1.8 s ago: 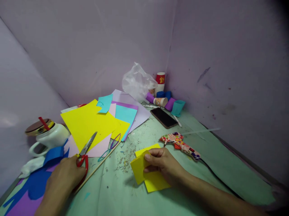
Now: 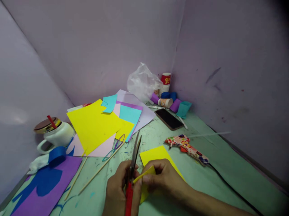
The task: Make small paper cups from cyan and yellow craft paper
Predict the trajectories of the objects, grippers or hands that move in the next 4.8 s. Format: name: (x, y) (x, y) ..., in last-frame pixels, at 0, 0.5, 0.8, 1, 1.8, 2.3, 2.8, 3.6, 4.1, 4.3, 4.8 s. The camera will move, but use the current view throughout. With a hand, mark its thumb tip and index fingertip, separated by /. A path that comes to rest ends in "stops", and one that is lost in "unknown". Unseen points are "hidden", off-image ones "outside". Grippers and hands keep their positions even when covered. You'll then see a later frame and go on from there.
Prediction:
scissors with red and yellow handles: (131, 177) (129, 177) (129, 177) (130, 175) (125, 171) (127, 174) (130, 169) (127, 191) (128, 182) (130, 179) (127, 178)
small folded yellow paper piece: (144, 180) (144, 179) (145, 178) (145, 176) (149, 176) (146, 179) (149, 163) (163, 205) (151, 179) (152, 180) (154, 168)
left hand: (141, 175)/(136, 169) (142, 175)/(135, 170) (143, 174)/(136, 169) (143, 172)/(136, 167) (137, 172)/(131, 164) (139, 172)/(133, 165) (129, 170)/(133, 158) (138, 189)/(140, 187) (139, 180)/(137, 173) (140, 176)/(139, 171) unknown
right hand: (141, 180)/(142, 178) (142, 179)/(142, 179) (142, 178)/(143, 177) (142, 177)/(144, 175) (146, 170)/(149, 167) (144, 175)/(148, 170) (149, 156)/(151, 156) (156, 193)/(140, 186) (144, 185)/(142, 185) (146, 180)/(147, 182) (149, 165)/(151, 167)

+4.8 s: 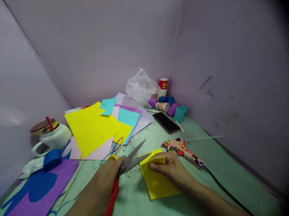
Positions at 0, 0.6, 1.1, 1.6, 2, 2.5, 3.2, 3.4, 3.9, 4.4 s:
right hand: (147, 168)/(148, 169) (148, 172)/(144, 174) (147, 173)/(143, 176) (147, 174)/(144, 176) (148, 174)/(144, 177) (147, 176)/(143, 177) (143, 180)/(140, 178) (142, 179)/(141, 176) (144, 174)/(143, 175) (142, 175)/(139, 177)

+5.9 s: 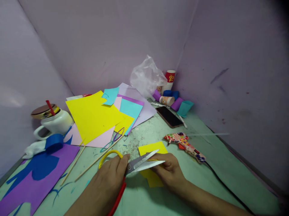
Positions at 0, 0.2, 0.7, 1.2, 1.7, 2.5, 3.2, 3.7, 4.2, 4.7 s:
scissors with red and yellow handles: hidden (126, 170) (125, 171) (103, 151) (86, 146) stops
small folded yellow paper piece: (149, 172) (149, 172) (149, 172) (146, 162) (146, 161) (139, 167) (141, 172) (142, 154) (140, 171) (139, 173)
right hand: (147, 165)/(142, 167) (147, 164)/(142, 168) (146, 164)/(141, 170) (146, 153)/(142, 153) (147, 157)/(143, 154) (147, 175)/(137, 170) (145, 167)/(145, 156) (147, 154)/(150, 151) (144, 163)/(141, 156) (142, 165)/(143, 167)

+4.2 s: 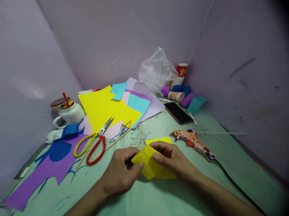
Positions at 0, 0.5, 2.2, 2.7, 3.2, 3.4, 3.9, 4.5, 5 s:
scissors with red and yellow handles: (97, 137) (97, 137) hidden (95, 133) (113, 142) (126, 149) (127, 142) (146, 160) (136, 149)
small folded yellow paper piece: (148, 161) (146, 163) (148, 158) (148, 159) (151, 155) (151, 151) (145, 149) (157, 163) (164, 151)
right hand: (152, 155)/(148, 148) (150, 156)/(150, 159) (152, 149)/(151, 156) (153, 149)/(152, 155) (156, 146)/(158, 148) (156, 147)/(157, 148) (149, 170)/(146, 160) (147, 174)/(149, 169) (157, 156)/(154, 157)

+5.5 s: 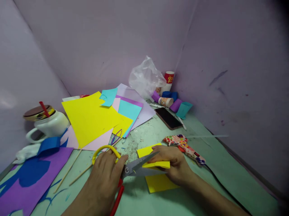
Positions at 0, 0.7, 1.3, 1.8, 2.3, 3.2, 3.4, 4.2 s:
scissors with red and yellow handles: (124, 170) (124, 173) (123, 172) (123, 172) (122, 173) (122, 175) (122, 174) (82, 149)
small folded yellow paper piece: (158, 165) (158, 165) (158, 166) (157, 166) (157, 166) (158, 165) (158, 163) (150, 171)
right hand: (151, 163)/(147, 166) (152, 164)/(148, 168) (153, 164)/(147, 168) (151, 165)/(147, 168) (152, 164)/(147, 168) (149, 164)/(146, 169) (149, 160)/(145, 164) (148, 172)/(143, 167)

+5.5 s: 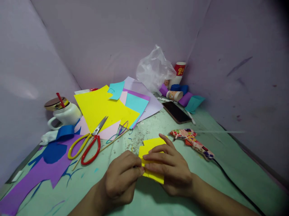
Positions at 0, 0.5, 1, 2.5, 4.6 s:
scissors with red and yellow handles: (92, 137) (92, 137) (92, 137) (92, 133) (96, 129)
small folded yellow paper piece: (152, 164) (151, 163) (151, 162) (157, 141) (177, 181)
left hand: (137, 171)/(148, 174) (138, 172)/(148, 175) (136, 169)/(145, 172) (95, 135)/(89, 133) (169, 187)/(174, 166)
right hand: (156, 172)/(145, 170) (159, 174)/(149, 174) (158, 171)/(147, 171) (158, 160)/(157, 153) unknown

